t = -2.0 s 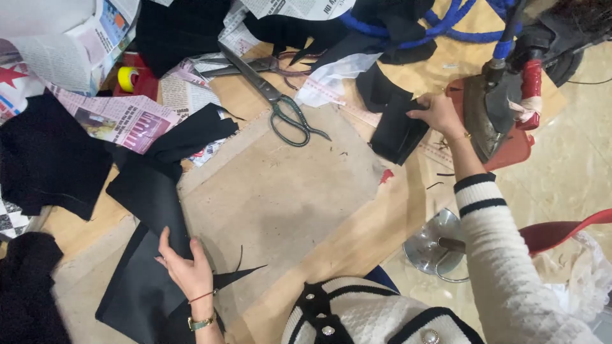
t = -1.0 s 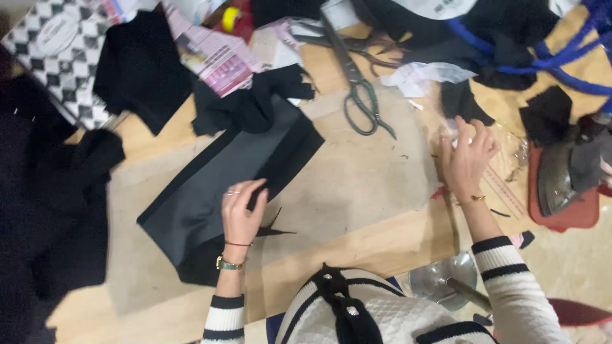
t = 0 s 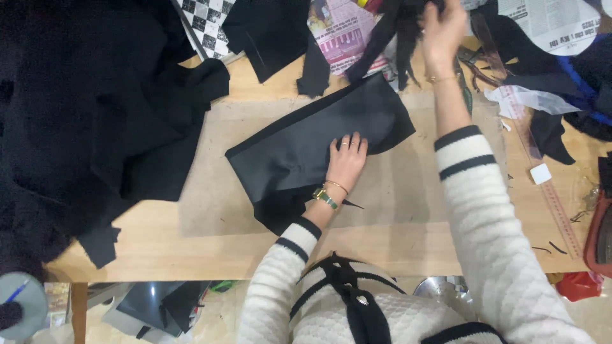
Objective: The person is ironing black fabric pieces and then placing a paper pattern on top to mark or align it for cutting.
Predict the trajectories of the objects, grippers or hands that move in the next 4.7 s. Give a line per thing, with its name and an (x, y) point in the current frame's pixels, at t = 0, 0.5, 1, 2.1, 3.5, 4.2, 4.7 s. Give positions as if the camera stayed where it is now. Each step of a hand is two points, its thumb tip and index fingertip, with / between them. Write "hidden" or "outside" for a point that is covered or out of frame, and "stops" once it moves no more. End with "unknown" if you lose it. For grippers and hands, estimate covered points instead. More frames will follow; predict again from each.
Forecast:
long black fabric with gray facing: (316, 143) (267, 103) (200, 180) (346, 157) (327, 153) (325, 160) (265, 166)
ragged black fabric scrap: (402, 33) (494, 19) (490, 45) stops
green-handled scissors: (465, 91) (465, 91) (465, 91) (465, 91) (465, 91) (457, 64) (470, 88)
left hand: (356, 149)/(363, 140) (239, 97)/(245, 102) (114, 239)/(111, 220) (255, 168)/(220, 170) (351, 195)/(353, 165) (422, 197)/(431, 169) (341, 188)/(331, 159)
right hand: (432, 4)/outside (456, 59)/(469, 35) (309, 150)/(314, 132) (392, 157)/(397, 137) (419, 203)/(416, 182) (456, 81)/(470, 72) (406, 160)/(416, 136)

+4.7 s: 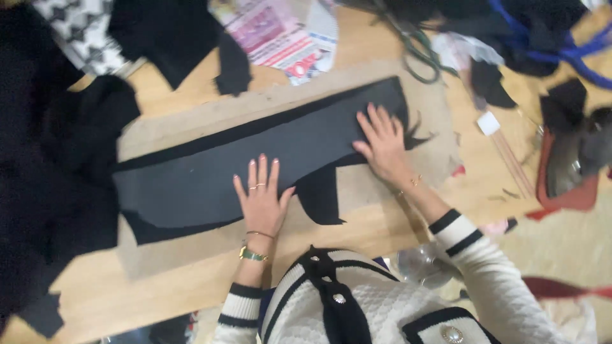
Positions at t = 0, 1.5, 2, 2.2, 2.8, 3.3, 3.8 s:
steam iron with red handle: (579, 158) (400, 156) (270, 170) (266, 171) (270, 168) stops
left hand: (294, 188)/(276, 160) (301, 226)/(276, 204) (291, 230)/(276, 209) (288, 229)/(277, 210) (290, 231)/(283, 214) (289, 229)/(289, 218) (318, 242)/(318, 231)
right hand: (355, 143)/(359, 115) (414, 157)/(417, 123) (261, 170)/(248, 154) (261, 181)/(238, 149) (315, 185)/(304, 153) (482, 125)/(496, 118) (507, 117)/(515, 118)

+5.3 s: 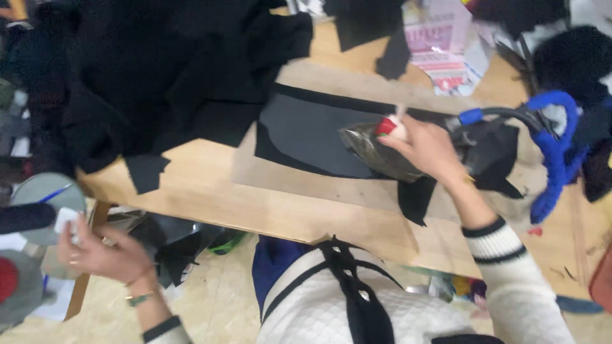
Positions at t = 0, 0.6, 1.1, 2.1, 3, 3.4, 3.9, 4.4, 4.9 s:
steam iron with red handle: (397, 148) (391, 152) (393, 152) (390, 150) (398, 143) (408, 140) (408, 141) (448, 217) (604, 280)
large black cloth: (172, 76) (158, 69) (159, 63) (138, 45) (141, 39) (145, 43) (147, 49) (168, 66) (168, 66)
left hand: (92, 237)/(77, 216) (252, 103)/(248, 96) (220, 87)/(224, 93) (193, 84)/(196, 78) (199, 86)/(203, 90) (201, 88)/(202, 75) (231, 101)/(210, 103) (369, 172)/(364, 146) (419, 178)/(420, 148)
right hand: (382, 140)/(399, 130) (375, 151)/(392, 136) (373, 154)/(391, 140) (365, 149)/(383, 133) (372, 146)/(391, 129) (385, 142)/(402, 128) (390, 133)/(407, 129) (435, 222)/(433, 211) outside/(578, 272)

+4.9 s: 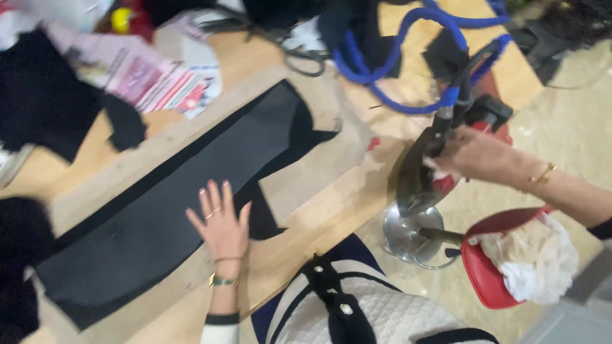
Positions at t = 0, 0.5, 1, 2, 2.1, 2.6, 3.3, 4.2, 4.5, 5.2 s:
steam iron with red handle: (442, 153) (510, 88) (497, 80) (496, 91) (480, 108) stops
long black fabric with gray facing: (182, 205) (182, 205) (182, 205) (182, 205) (182, 205) (197, 197) (225, 197) (209, 213) (212, 208) (212, 208)
large black cloth: (21, 268) (21, 268) (21, 268) (21, 268) (21, 268) (21, 268) (21, 268) (21, 268) (21, 268) outside
left hand: (249, 204)/(225, 182) (251, 201)/(228, 179) (252, 201)/(230, 180) (253, 208)/(231, 187) (252, 207)/(231, 187) (280, 228)/(266, 213) (299, 219)/(296, 222) (91, 270)/(54, 267) (84, 247)/(65, 232) (33, 229)/outside
right hand: (465, 145)/(426, 158) (528, 67)/(522, 82) (535, 60)/(533, 55) (514, 26)/(502, 35) (505, 26)/(494, 37) (314, 136)/(316, 120) (348, 130)/(348, 115) (272, 155)/(270, 127) (271, 153)/(273, 127) (299, 162)/(305, 142)

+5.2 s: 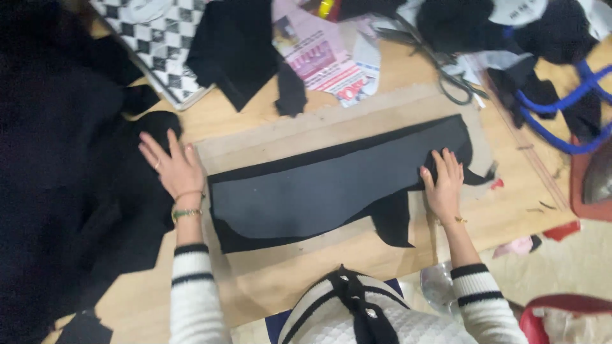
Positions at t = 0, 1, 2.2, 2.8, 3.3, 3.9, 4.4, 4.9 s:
black cut fabric panel: (234, 50) (234, 50) (231, 96) (239, 177) (254, 191) (255, 152) (193, 74) (177, 41)
left hand: (191, 145)/(170, 129) (335, 192)/(325, 166) (330, 194)/(317, 174) (330, 190)/(315, 165) (332, 191)/(316, 170) (329, 190)/(314, 165) (330, 193)/(317, 166) (327, 195)/(313, 173)
right hand: (423, 168)/(434, 152) (382, 84)/(383, 64) (197, 170)/(192, 170) (246, 251)/(239, 256) (254, 149)/(238, 149) (256, 86)/(248, 83) outside (273, 168)/(268, 138)

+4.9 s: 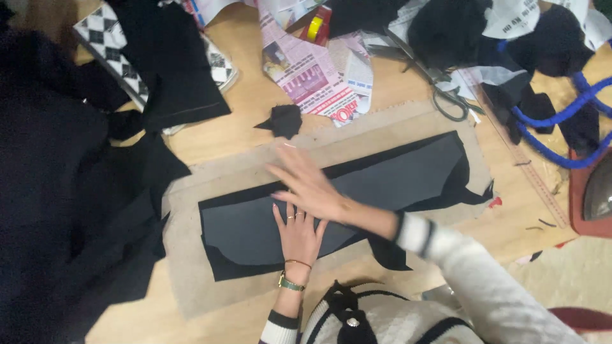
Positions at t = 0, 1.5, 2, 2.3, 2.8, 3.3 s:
large black cloth: (72, 205) (72, 205) (82, 203) (59, 220) (85, 205) (96, 191)
left hand: (328, 218)/(313, 196) (59, 280)/(25, 284) outside (60, 301)/(42, 279) (169, 287)/(145, 273) outside
right hand: (271, 196)/(265, 165) (334, 76)/(345, 58) (358, 107)/(363, 88) (323, 145)/(320, 123) (244, 228)/(231, 212) (236, 242)/(213, 221)

